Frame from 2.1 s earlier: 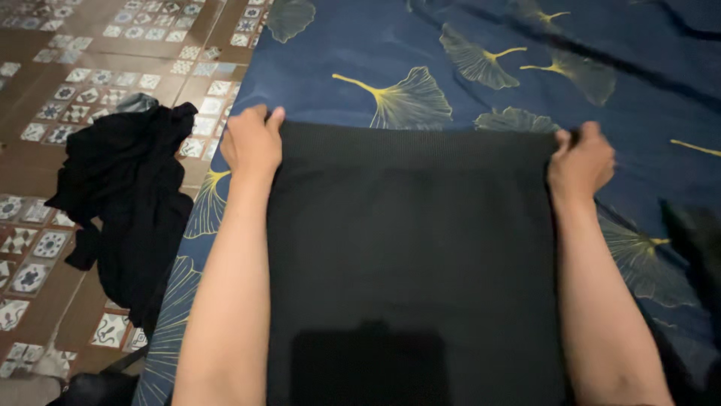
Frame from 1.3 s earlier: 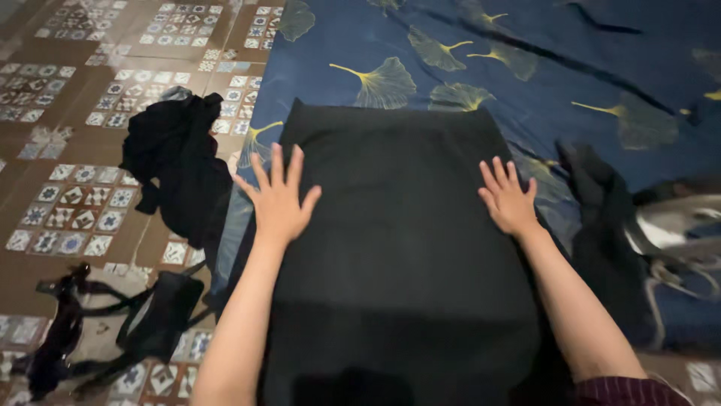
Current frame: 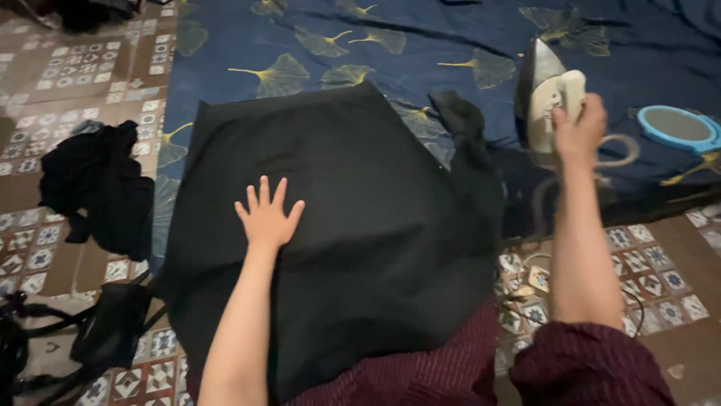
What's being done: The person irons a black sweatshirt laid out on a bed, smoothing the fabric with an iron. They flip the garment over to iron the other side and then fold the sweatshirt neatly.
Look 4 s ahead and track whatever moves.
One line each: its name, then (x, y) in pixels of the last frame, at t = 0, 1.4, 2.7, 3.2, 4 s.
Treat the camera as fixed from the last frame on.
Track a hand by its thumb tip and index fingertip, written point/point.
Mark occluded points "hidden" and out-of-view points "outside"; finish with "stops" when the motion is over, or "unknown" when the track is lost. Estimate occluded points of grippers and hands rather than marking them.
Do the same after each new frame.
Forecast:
white corded clothes iron: (550, 99) (320, 132) (366, 154) (362, 128) (379, 129)
left hand: (301, 204)/(281, 178) (292, 181)/(276, 156) (291, 180)/(274, 155) stops
right hand: (555, 111)/(574, 101) (306, 99)/(302, 85) (360, 123)/(359, 103) (353, 94)/(354, 81) (374, 92)/(377, 77)

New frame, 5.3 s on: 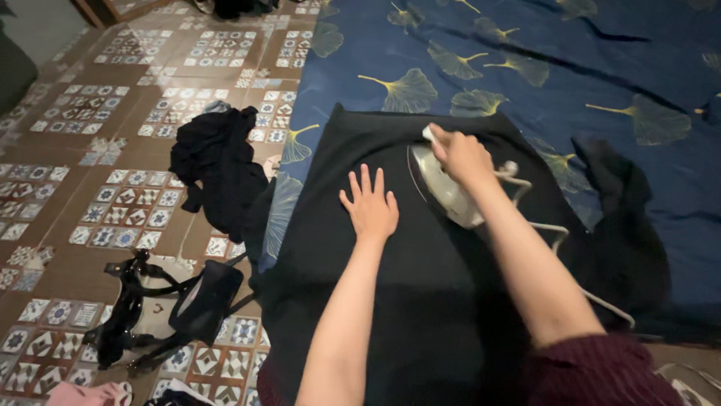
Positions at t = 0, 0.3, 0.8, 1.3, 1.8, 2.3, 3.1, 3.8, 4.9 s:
black hooded sweatshirt: (428, 262) (428, 262) (415, 227) (405, 266) (417, 284) (415, 285) (405, 270) (413, 277) (431, 267)
white corded clothes iron: (448, 183) (457, 205) (422, 166) (419, 214) (397, 248) (364, 187) (354, 171) (361, 190) (445, 271)
left hand: (389, 195)/(376, 170) (351, 146)/(331, 133) (334, 124)/(325, 121) (307, 191)/(298, 199) (273, 216)/(278, 231) (292, 220)/(288, 227) (287, 220)/(280, 221) (269, 214)/(270, 212) (328, 236)/(337, 215)
right hand: (434, 146)/(433, 126) (448, 174)/(441, 153) (410, 130)/(412, 112) (403, 181)/(396, 159) (377, 226)/(360, 205) (349, 149)/(350, 127) (332, 137)/(329, 116) (341, 154)/(338, 130) (425, 236)/(415, 209)

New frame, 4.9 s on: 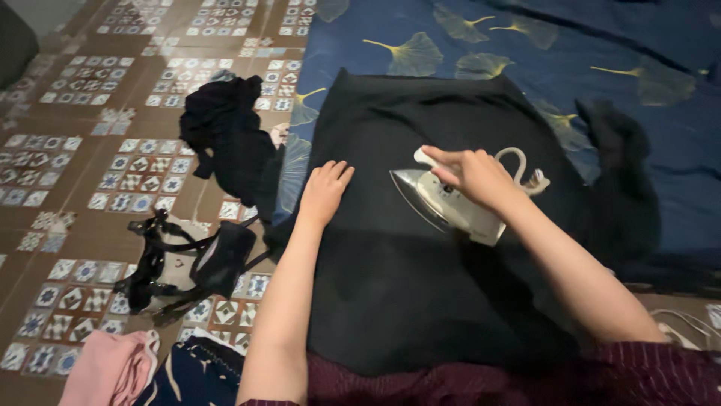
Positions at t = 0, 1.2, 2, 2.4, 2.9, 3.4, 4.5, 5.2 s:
black hooded sweatshirt: (434, 231) (434, 231) (434, 231) (434, 231) (434, 231) (434, 231) (443, 216) (433, 175)
white corded clothes iron: (451, 203) outside (700, 158) (687, 161) (684, 152) (705, 152) stops
left hand: (340, 182)/(348, 162) (546, 226)/(548, 191) (566, 221)/(563, 189) (568, 223)/(563, 192) (570, 223)/(564, 192) (560, 222)/(561, 197) (447, 361)/(452, 287) (370, 189)/(384, 163)
right hand: (433, 171)/(424, 147) outside (711, 184)/outside (705, 181)/outside (684, 174)/(712, 172) (708, 194)/outside (481, 303)/(461, 274) (513, 197)/(467, 167)

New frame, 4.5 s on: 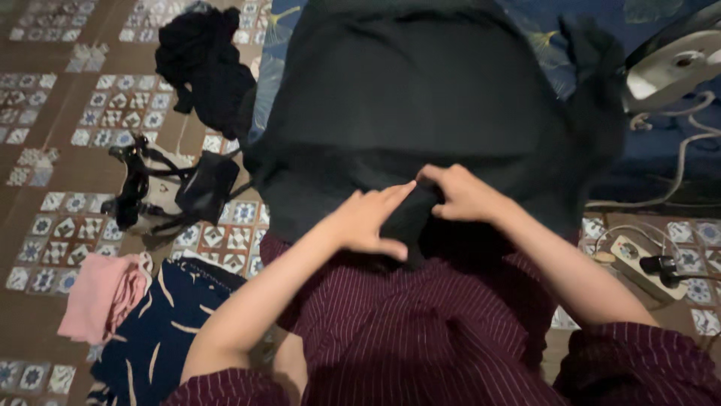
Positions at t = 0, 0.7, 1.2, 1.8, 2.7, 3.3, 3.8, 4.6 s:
black hooded sweatshirt: (411, 135) (407, 103) (412, 93) (397, 97) (408, 105) (399, 99) (406, 85) (425, 22)
left hand: (403, 253)/(409, 189) (341, 112)/(353, 83) (341, 63)/(344, 50) (329, 86)/(318, 91) (317, 79)/(308, 78) (333, 73)/(347, 82) outside outside
right hand: (441, 209)/(424, 184) (476, 110)/(432, 81) (479, 27)/(471, 27) (449, 87)/(454, 84) (479, 71)/(478, 73) (445, 45)/(443, 45) outside outside

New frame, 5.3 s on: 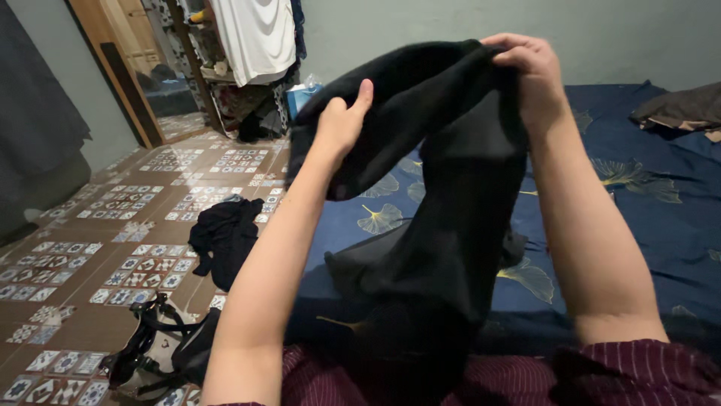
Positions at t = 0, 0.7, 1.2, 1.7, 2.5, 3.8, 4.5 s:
black hooded sweatshirt: (451, 214) (438, 230) (397, 218) (380, 222) (365, 210) (347, 226) (368, 203)
left hand: (377, 90)/(358, 114) (382, 135)/(395, 144) (378, 96)/(289, 69) (331, 95)/(252, 88) (317, 62)/(266, 46) (228, 87)/(182, 83) (219, 87)/(153, 101)
right hand: (500, 59)/(480, 50) (455, 94)/(436, 86) (416, 174)/(432, 142) (418, 200)/(433, 202) (405, 265)/(402, 253) (462, 268)/(453, 261) (490, 232)/(504, 225)

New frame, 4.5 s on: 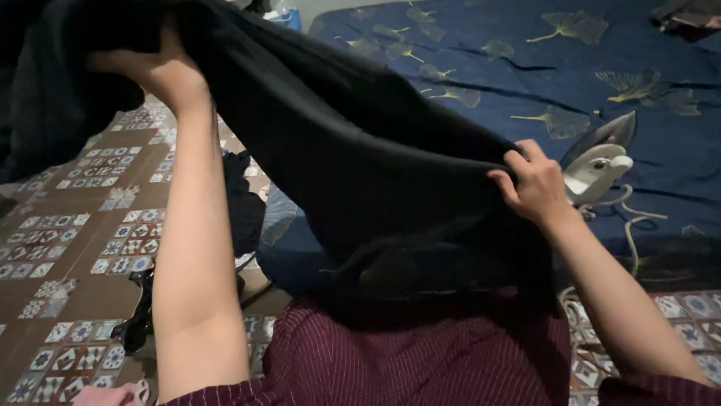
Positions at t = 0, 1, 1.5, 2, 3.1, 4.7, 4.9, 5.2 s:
black hooded sweatshirt: (355, 152) (347, 182) (323, 191) (321, 189) (351, 180) outside (396, 36) (376, 69)
left hand: (164, 25)/(89, 51) (146, 26)/(81, 29) unknown
right hand: (490, 172)/(505, 163) (525, 213)/(518, 209) (465, 298)/(464, 286) (414, 294)/(427, 267) (509, 185)/(490, 171) outside outside outside

